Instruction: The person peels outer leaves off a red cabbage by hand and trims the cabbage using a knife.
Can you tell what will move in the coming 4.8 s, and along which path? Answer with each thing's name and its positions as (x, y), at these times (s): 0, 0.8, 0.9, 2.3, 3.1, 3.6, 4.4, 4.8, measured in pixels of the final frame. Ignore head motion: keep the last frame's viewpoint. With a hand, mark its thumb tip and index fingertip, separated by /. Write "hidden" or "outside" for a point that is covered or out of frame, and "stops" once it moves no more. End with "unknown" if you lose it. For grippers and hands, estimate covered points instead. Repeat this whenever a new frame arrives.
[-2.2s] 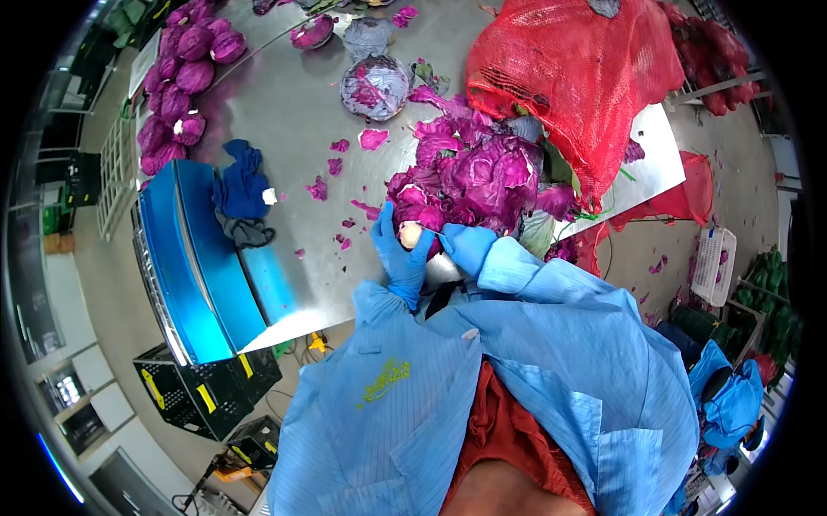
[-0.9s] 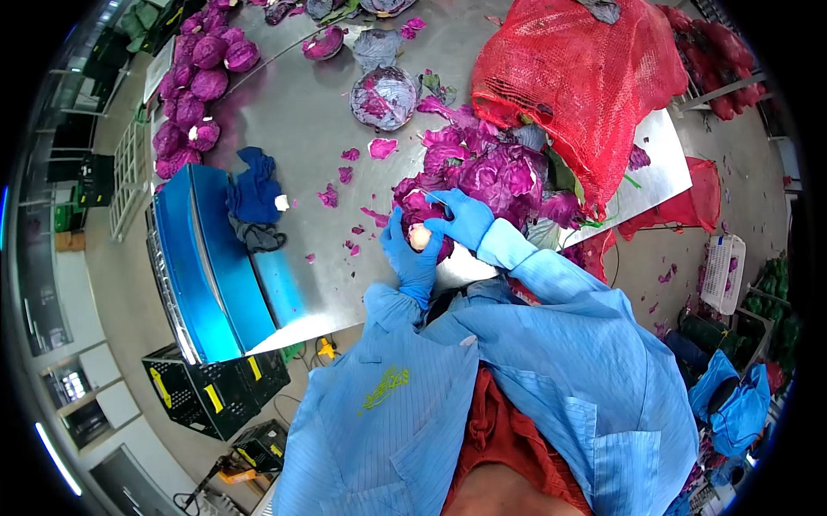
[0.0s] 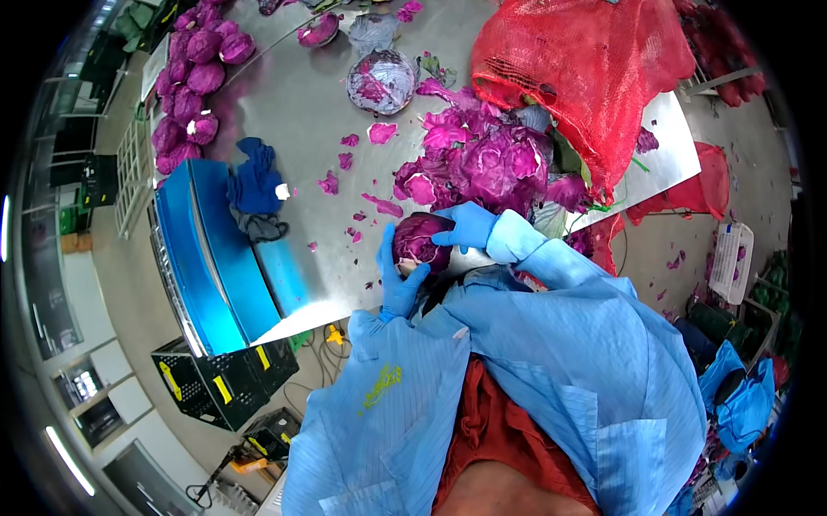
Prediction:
red cabbage: (421, 243) (418, 243) (419, 242) (408, 251) (405, 257) (382, 256) (412, 255) (416, 258)
curved knife with wooden handle: hidden (425, 230) (425, 229) (421, 229) (437, 213) (433, 224) (424, 247) (434, 251)
left hand: (426, 264)/(390, 228) (423, 248)/(392, 222) (422, 250)/(393, 223) (413, 256)/(382, 230) (394, 255)/(385, 234) (341, 257)/(380, 230) (400, 252)/(404, 230) (409, 252)/(408, 230)
right hand: (434, 243)/(435, 216) (430, 241)/(447, 224) (434, 236)/(448, 224) (425, 243)/(436, 239) (431, 233)/(437, 238) (475, 214)/(483, 172) (425, 270)/(419, 242) (433, 273)/(423, 246)

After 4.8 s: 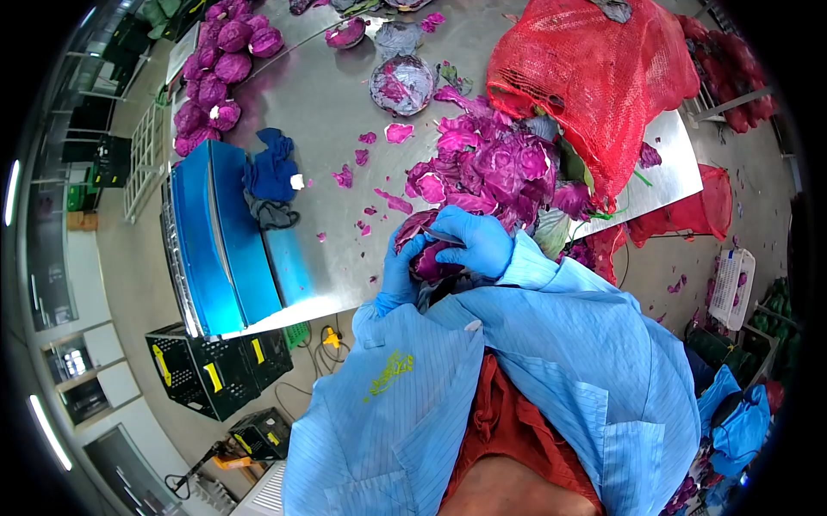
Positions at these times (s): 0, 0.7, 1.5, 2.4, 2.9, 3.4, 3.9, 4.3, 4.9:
red cabbage: (424, 246) (428, 244) (429, 242) (435, 228) (432, 226) (422, 218) (422, 211) (417, 206) (426, 216)
curved knife with wooden handle: (442, 237) (459, 267) (444, 243) (447, 259) (452, 272) (442, 248) (422, 246) (419, 268) (469, 188)
left hand: (418, 240)/(417, 223) (422, 240)/(410, 225) (403, 222)/(429, 215) (412, 220)/(435, 219) (400, 213)/(433, 209) (391, 211)/(424, 202) (390, 213)/(421, 203) (381, 203)/(417, 192) (387, 207)/(424, 195)
right hand: (440, 259)/(432, 232) (456, 274)/(452, 260) (446, 247)/(425, 216) (450, 254)/(434, 244) (462, 277)/(448, 262) (440, 243)/(433, 215) (420, 246)/(424, 236) (423, 271)/(425, 260) (457, 191)/(462, 182)

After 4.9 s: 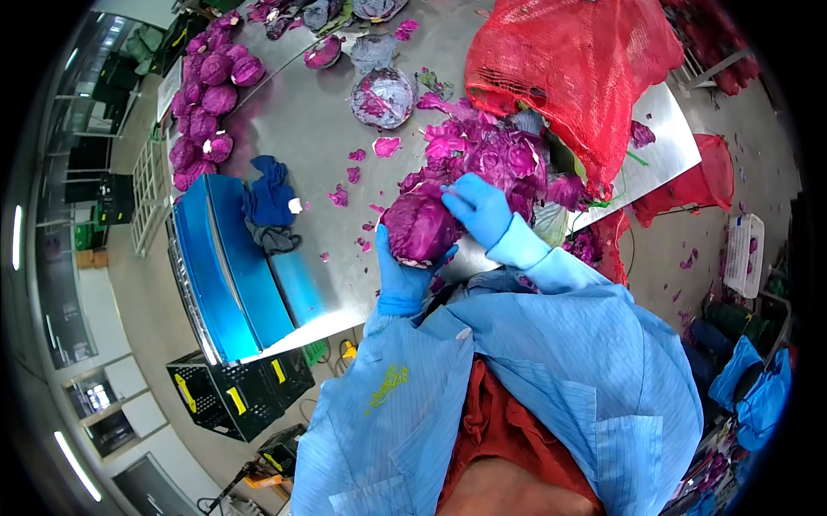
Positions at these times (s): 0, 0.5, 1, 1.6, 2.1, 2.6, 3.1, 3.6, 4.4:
red cabbage: (417, 228) (422, 246) (423, 246) (417, 246) (410, 248) (409, 244) (403, 247) (402, 245) (418, 249)
curved knife with wooden handle: (455, 196) hidden hidden (456, 214) (498, 197) (501, 200) (504, 203) (539, 188) (456, 233)
left hand: (377, 225)/(414, 207) (421, 245)/(406, 217) (410, 245)/(373, 229) (400, 246)/(412, 232) (378, 254)/(405, 229) (373, 245)/(408, 221) (374, 251)/(397, 226) (376, 249)/(400, 224) (390, 257)/(414, 231)
right hand: (444, 202)/(447, 191) (434, 248)/(414, 208) (429, 221)/(428, 214) (434, 222)/(442, 231) (471, 183)/(471, 186) (446, 235)/(425, 194) (478, 213)/(473, 212) (512, 174)/(505, 168) (454, 234)/(440, 213)

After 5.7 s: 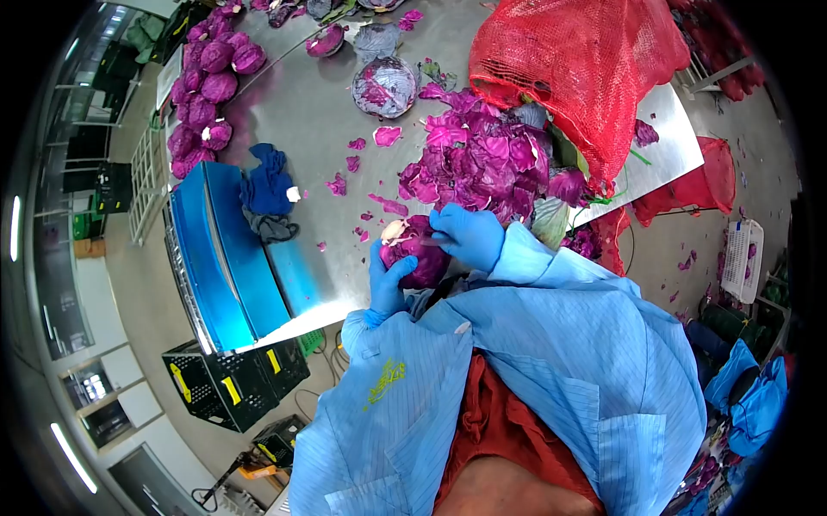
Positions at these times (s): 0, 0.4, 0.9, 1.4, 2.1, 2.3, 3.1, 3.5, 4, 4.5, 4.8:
red cabbage: (416, 253) (417, 258) (413, 267) (422, 269) (430, 269) (433, 273) (439, 270) (430, 264) (417, 245) (421, 213) (418, 228)
curved knife with wooden handle: (437, 241) (435, 244) (459, 218) (431, 249) (436, 246) (436, 248) (433, 239) (455, 221) (481, 197) (483, 216) (474, 229)
left hand: (411, 261)/(395, 228) (415, 271)/(396, 233) (416, 290)/(397, 236) (412, 278)/(408, 235) (419, 279)/(418, 236) (420, 279)/(421, 240) (430, 280)/(427, 238) (424, 273)/(418, 235) (395, 253)/(404, 221) (402, 238)/(386, 204) (384, 235)/(397, 211)
right hand: (437, 249)/(431, 225) (442, 245)/(444, 238) (449, 219)/(453, 212) (429, 271)/(399, 229) (429, 267)/(407, 226) (434, 256)/(414, 233) (419, 225)/(431, 220) (424, 264)/(423, 211) (457, 205)/(450, 207) (458, 188)/(436, 184) (439, 222)/(431, 189)

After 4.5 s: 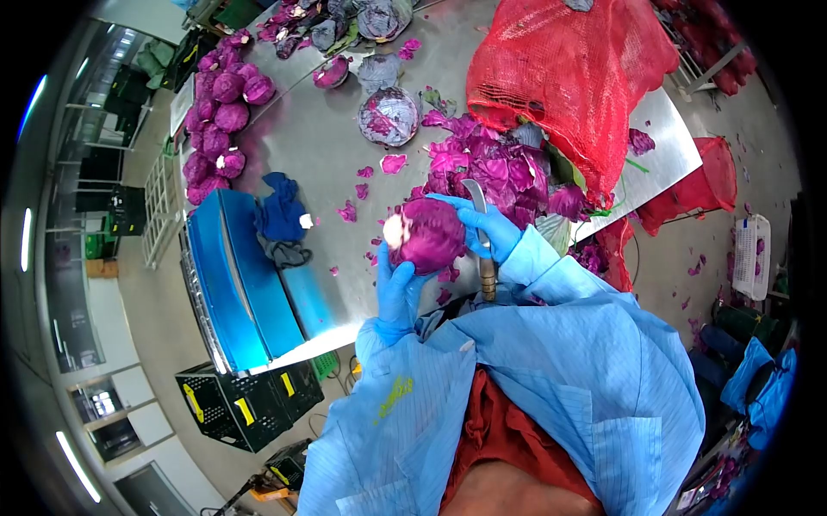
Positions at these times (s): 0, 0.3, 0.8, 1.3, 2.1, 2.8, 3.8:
red cabbage: (425, 235) (423, 249) (414, 254) (416, 260) (419, 250) (421, 252) (425, 257)
curved knife with wooden handle: (483, 235) (475, 248) (467, 242) (473, 241) (465, 236) (468, 241) (471, 238)
left hand: (408, 258)/(393, 228) (391, 257)/(404, 234) (377, 263)/(399, 234) (378, 260)/(408, 240) (412, 266)/(393, 232) (428, 269)/(388, 231) (426, 282)/(398, 233)
right hand: (458, 209)/(438, 207) (442, 242)/(434, 212) (444, 246)/(436, 224) (445, 246)/(428, 228) (438, 242)/(441, 228) (441, 245)/(435, 224) (448, 237)/(438, 229)

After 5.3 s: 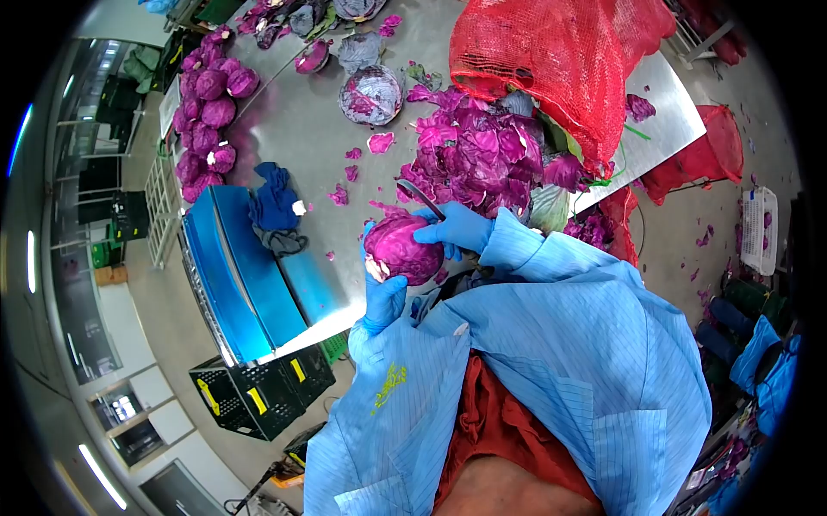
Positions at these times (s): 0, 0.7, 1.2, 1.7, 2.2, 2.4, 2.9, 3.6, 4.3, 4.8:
red cabbage: (403, 249) (404, 241) (410, 238) (389, 231) (390, 229) (402, 231) (416, 226) stops
curved knife with wooden handle: (437, 213) (454, 219) (456, 216) (476, 218) (460, 204) (445, 206) (436, 234) (440, 236) (436, 227) (445, 222)
left hand: (404, 278)/(374, 231) (401, 272)/(370, 219) (397, 251)/(379, 209) (354, 237)/(397, 214) (358, 234)/(391, 212) (389, 232)/(378, 215) (439, 237)/(385, 209) (437, 236)/(385, 208) (431, 229)/(383, 206) (439, 226)/(389, 203)
right hand: (415, 238)/(415, 225) (431, 247)/(415, 209) (435, 229)/(421, 209) (455, 199)/(439, 209) (452, 209)/(441, 218) (445, 218)/(445, 220) (442, 242)/(448, 237) (447, 245)/(455, 243) (447, 242)/(455, 235) (458, 234)/(459, 227)

